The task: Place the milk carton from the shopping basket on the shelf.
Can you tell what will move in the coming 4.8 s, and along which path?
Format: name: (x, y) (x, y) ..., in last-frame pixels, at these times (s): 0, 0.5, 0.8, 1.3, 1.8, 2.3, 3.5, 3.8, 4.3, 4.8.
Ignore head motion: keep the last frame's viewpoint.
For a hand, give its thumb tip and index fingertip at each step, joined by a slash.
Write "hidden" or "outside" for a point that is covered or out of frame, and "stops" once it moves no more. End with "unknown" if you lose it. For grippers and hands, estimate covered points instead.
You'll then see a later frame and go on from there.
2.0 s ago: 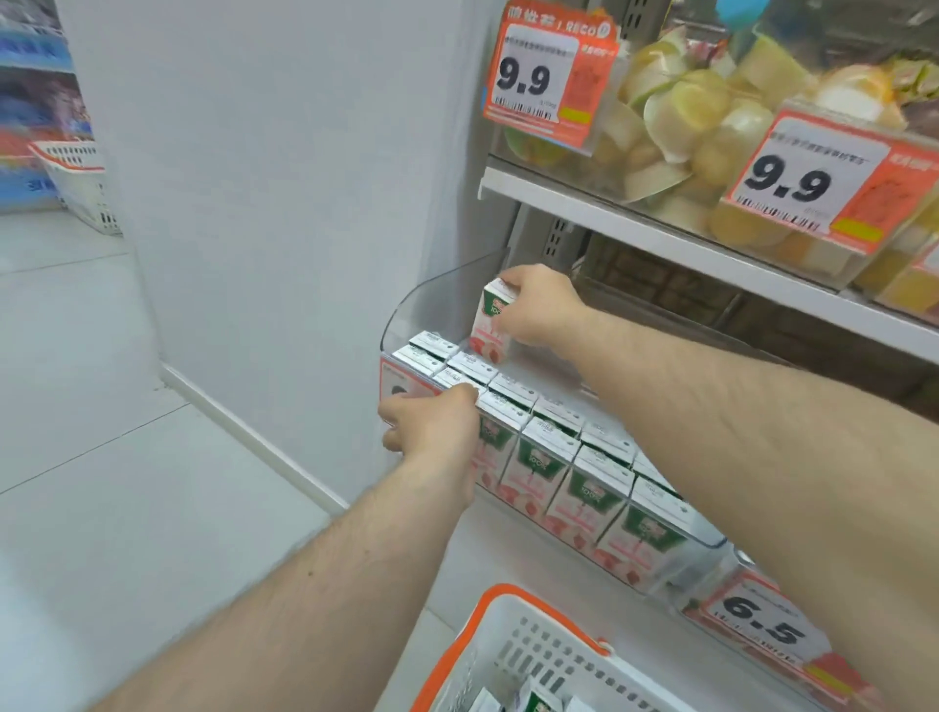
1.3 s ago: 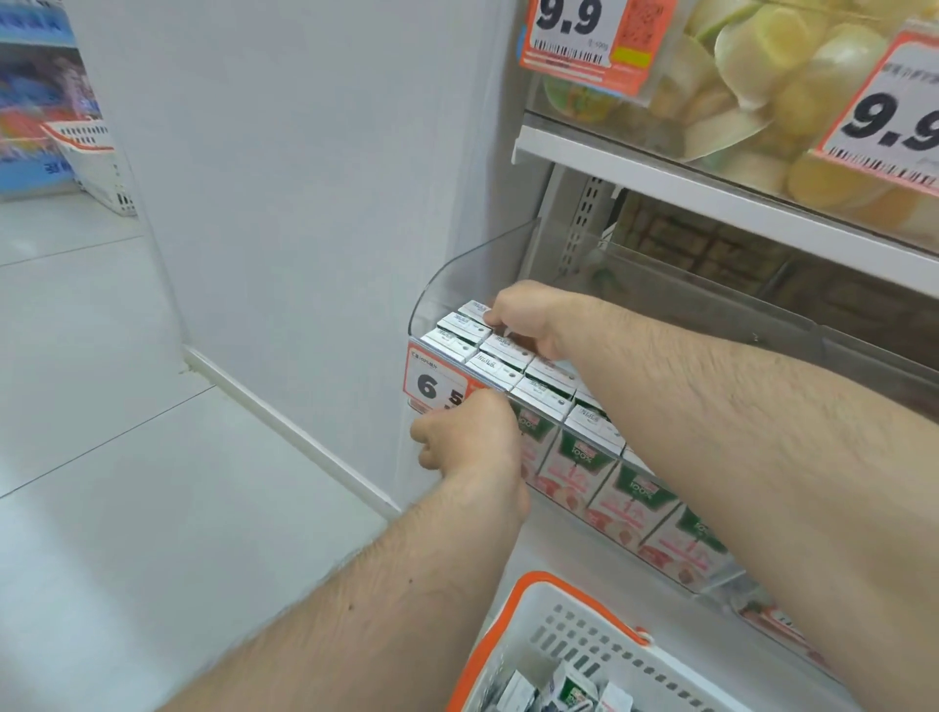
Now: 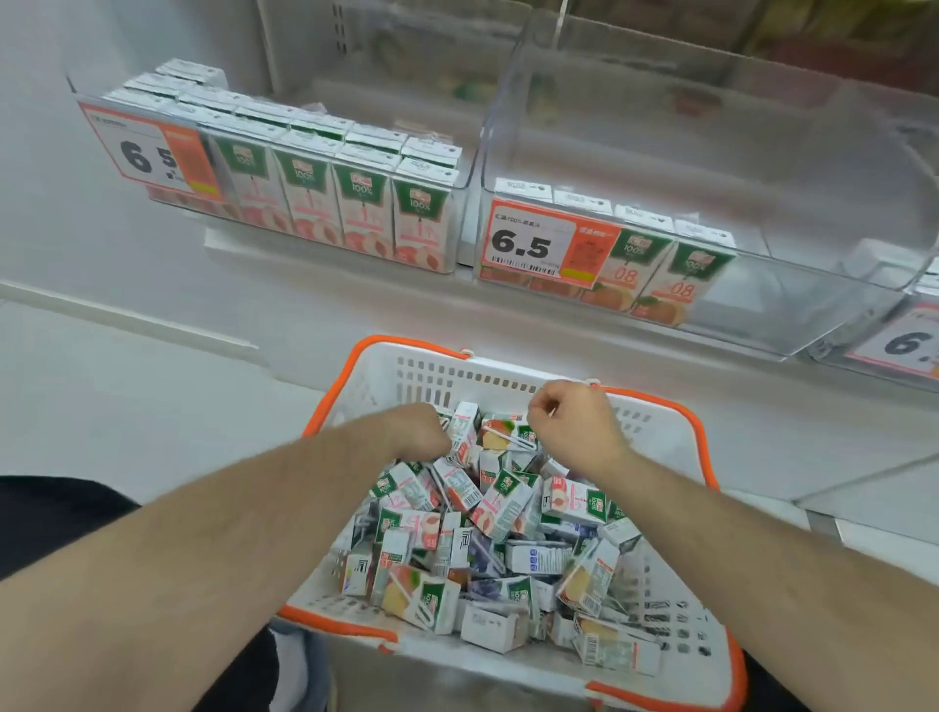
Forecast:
pink peach drink carton: (464, 430) (464, 428) (459, 434) (510, 397) (570, 445) (745, 366) (895, 364) (862, 411) (763, 336) (733, 305)
purple grape drink carton: (538, 558) (538, 558) (528, 549) (635, 448) (801, 397) outside outside outside stops
left hand: (435, 444)/(429, 454) (477, 454)/(437, 443) (457, 451)/(443, 443) (488, 358)/(505, 369) (597, 382)/(623, 369) (821, 386)/(800, 353) (935, 366)/outside (908, 340)/(920, 302) (736, 312)/(780, 292) (726, 354)/(756, 285)
right hand: (538, 407)/(528, 417) (559, 565)/(550, 548) (552, 564)/(548, 553) (629, 451)/(643, 459) (701, 437)/(694, 355) (871, 361)/(879, 283) outside outside (782, 366)/(815, 345) (735, 336)/(750, 269)

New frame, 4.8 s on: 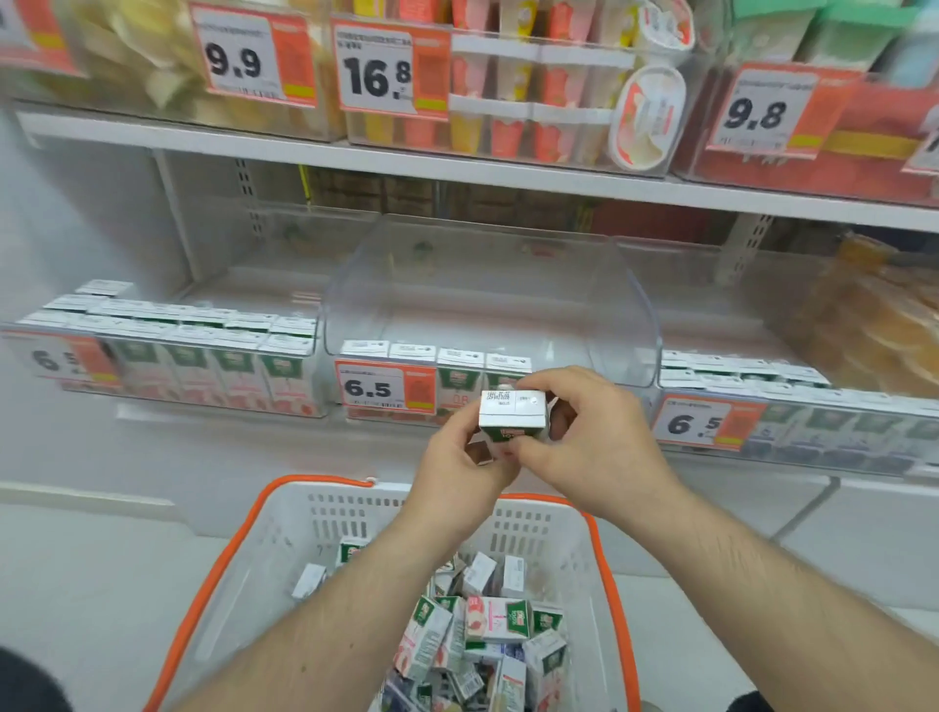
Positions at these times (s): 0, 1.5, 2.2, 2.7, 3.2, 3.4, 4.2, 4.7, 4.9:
pink peach drink carton: (512, 417) (153, 294) stops
purple grape drink carton: hidden hidden hidden hidden hidden hidden (310, 617) (352, 551) (381, 547)
purple grape drink carton: hidden hidden hidden hidden (379, 695) (379, 695) (397, 629) (450, 546) (466, 528)
left hand: (521, 456)/(524, 401) (159, 329)/(104, 334) (147, 350)/(108, 354) (255, 487)/(277, 467) (298, 657)/(288, 668) (266, 707)/(276, 682) (284, 637)/(302, 587) (332, 531)/(372, 527) (381, 483)/(407, 520)
right hand: (510, 443)/(510, 391) (137, 295)/(162, 301) (129, 297)/(177, 294) (202, 420)/(219, 429) (409, 602)/(414, 624) outside (389, 671)/(389, 604) (436, 590)/(460, 536) (451, 532)/(471, 497)

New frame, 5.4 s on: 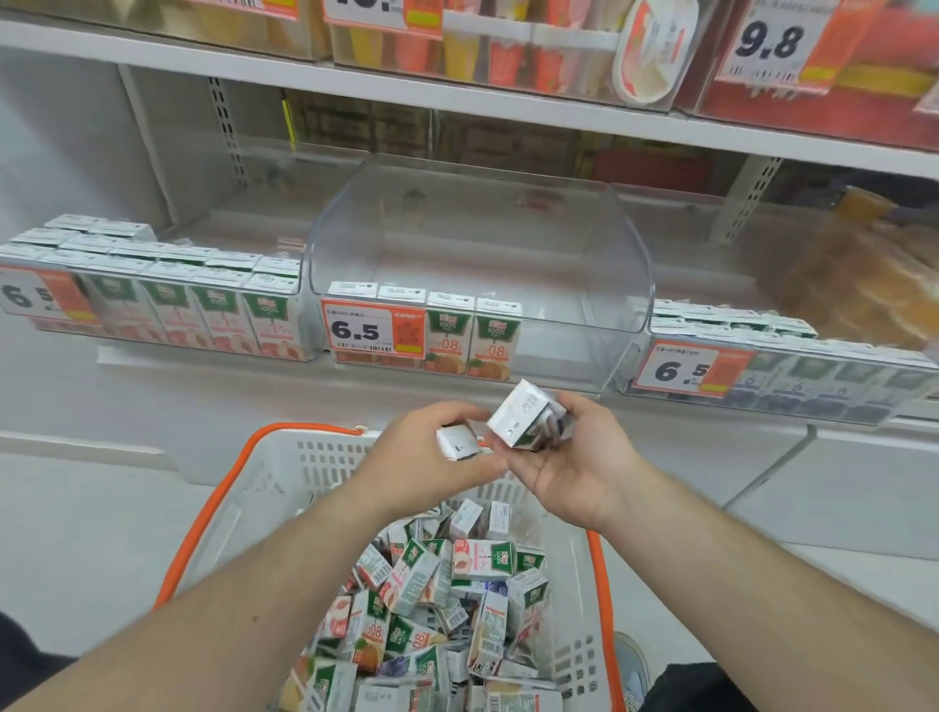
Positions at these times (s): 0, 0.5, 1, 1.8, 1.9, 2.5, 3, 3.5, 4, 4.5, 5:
purple grape drink carton: (461, 442) (528, 410) (591, 384) (711, 389) (707, 394) (703, 382) (701, 417) (699, 397) (792, 349) (888, 316) (846, 334)
purple grape drink carton: (530, 417) (601, 393) (628, 361) (889, 284) (856, 307) (820, 327) (864, 320) stops
left hand: (505, 461)/(498, 416) (590, 440)/(560, 354) (653, 397)/(627, 344) (731, 392)/(711, 309) (726, 398)/(710, 320) (749, 379)/(716, 313) (641, 311)/(698, 321) (694, 441)/(704, 357) (769, 384)/(769, 318) (730, 403)/(752, 316) (727, 396)/(751, 313)
right hand: (544, 393)/(502, 410) (596, 381)/(555, 403) (691, 308)/(648, 370) (932, 263)/(937, 247) (886, 292)/(888, 294) (808, 304)/(809, 339) (714, 367)/(706, 358) (702, 423)/(708, 319) (808, 330)/(815, 364) (897, 297)/(909, 295) (848, 298)/(867, 335)

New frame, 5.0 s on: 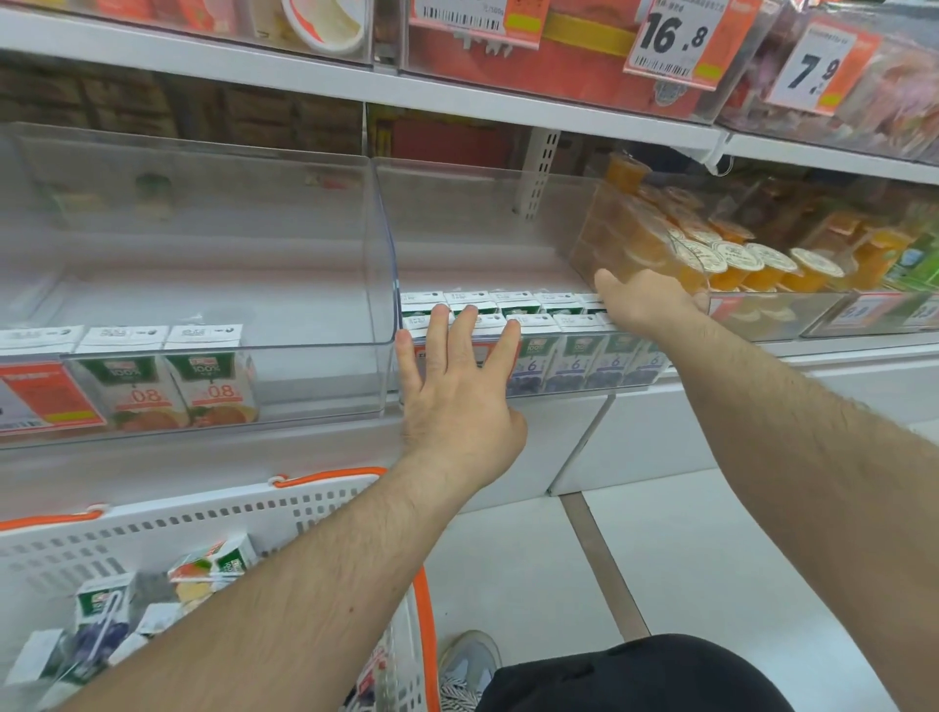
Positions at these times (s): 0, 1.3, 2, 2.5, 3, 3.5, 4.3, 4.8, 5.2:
pink peach drink carton: hidden (168, 701) (171, 678) (176, 681) (197, 643) (141, 621) outside outside outside
purple grape drink carton: hidden outside outside outside outside (65, 699) outside outside outside
left hand: (502, 394)/(510, 301) (144, 697)/(160, 680) outside/(156, 710) outside outside (94, 620)/(116, 644) outside outside outside
right hand: (609, 268)/(633, 301) (250, 651)/(289, 677) (205, 693)/(235, 627) outside/(214, 605) (204, 695)/(237, 559) (162, 674)/(197, 496) outside outside outside

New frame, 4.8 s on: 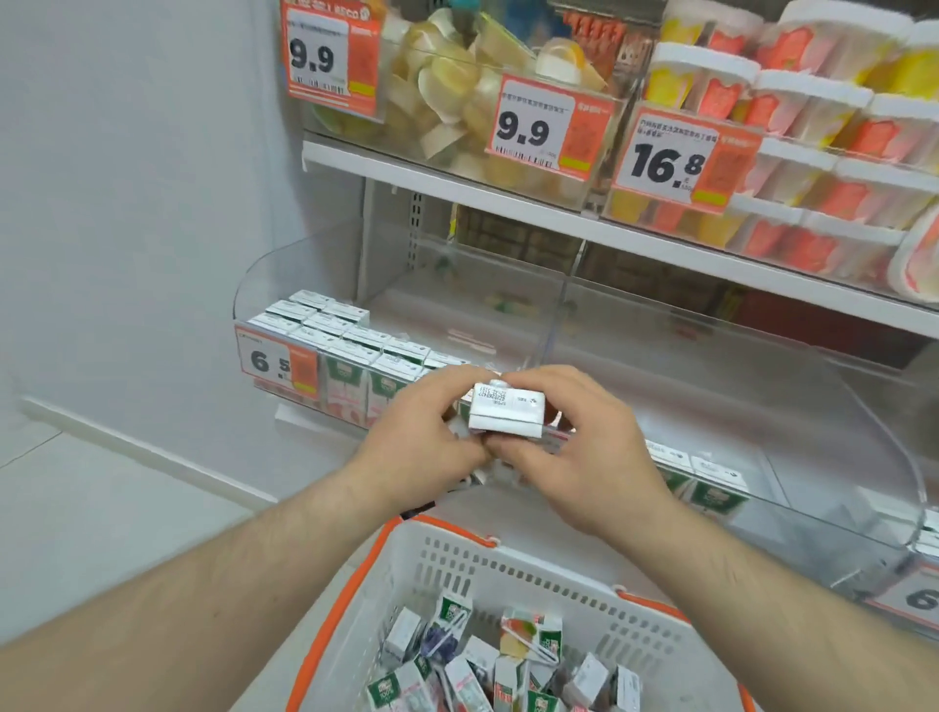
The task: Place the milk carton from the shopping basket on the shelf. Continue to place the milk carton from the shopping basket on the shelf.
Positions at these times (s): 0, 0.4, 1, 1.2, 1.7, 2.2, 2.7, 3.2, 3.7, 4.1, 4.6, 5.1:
pink peach drink carton: (506, 411) (407, 294) (379, 321) stops
purple grape drink carton: (421, 508) (365, 435) (365, 443) (368, 441) (365, 422) (493, 492) (694, 563) (874, 581) outside (886, 479) (877, 489) (869, 486)
left hand: (492, 443)/(519, 382) (388, 349)/(360, 368) (381, 352)/(359, 375) (383, 351)/(364, 373) (317, 330)/(353, 343) (462, 367)/(498, 401) (718, 658)/(701, 541) (897, 622)/(865, 562) (923, 594)/outside (886, 593)/(932, 541) (906, 593)/outside (657, 639)/(661, 583)
right hand: (489, 436)/(490, 381) (410, 306)/(401, 269) (378, 324)/(391, 329) (379, 326)/(389, 324) (413, 272)/(406, 267) (482, 500)/(491, 462) (727, 584)/(712, 509) (885, 633)/(890, 553) outside (891, 484)/(860, 481) (870, 472)/(849, 472) (795, 566)/(781, 580)

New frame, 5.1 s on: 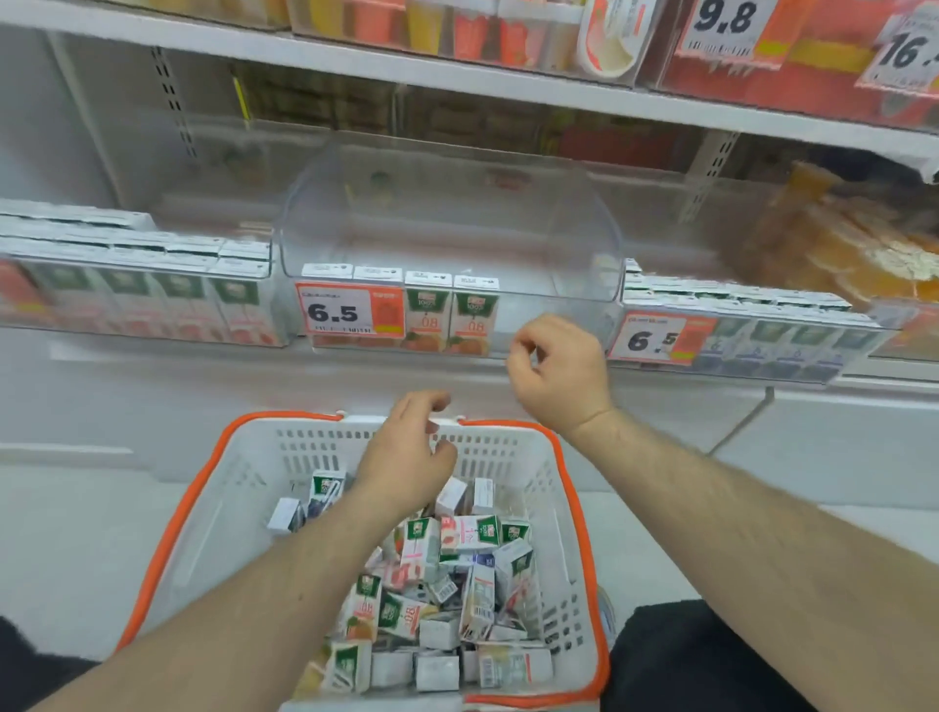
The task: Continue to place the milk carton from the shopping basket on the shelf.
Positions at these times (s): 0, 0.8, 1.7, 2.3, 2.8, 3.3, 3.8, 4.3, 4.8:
orange fruit drink carton: (478, 602) (472, 614) (444, 490) (429, 335) (406, 289) (520, 230) (497, 307) hidden hidden
orange fruit drink carton: (335, 668) (323, 648) (348, 501) (309, 432) (348, 360) (377, 304) (366, 335) (344, 283) (354, 257)
left hand: (447, 436)/(449, 394) (332, 634)/(382, 638) (371, 457)/(391, 456) (455, 406)/(454, 378) (447, 344)/(433, 305) (439, 320)/(406, 257) (433, 316)/(409, 260) (355, 250)/(397, 252) (435, 391)/(469, 323)
right hand: (521, 339)/(520, 355) (452, 587)/(482, 597) (445, 481)/(434, 483) (467, 386)/(418, 333) (435, 308)/(438, 244) (522, 227)/(534, 224) (481, 269)/(507, 306) (405, 312)/(418, 280) (437, 349)/(406, 266)

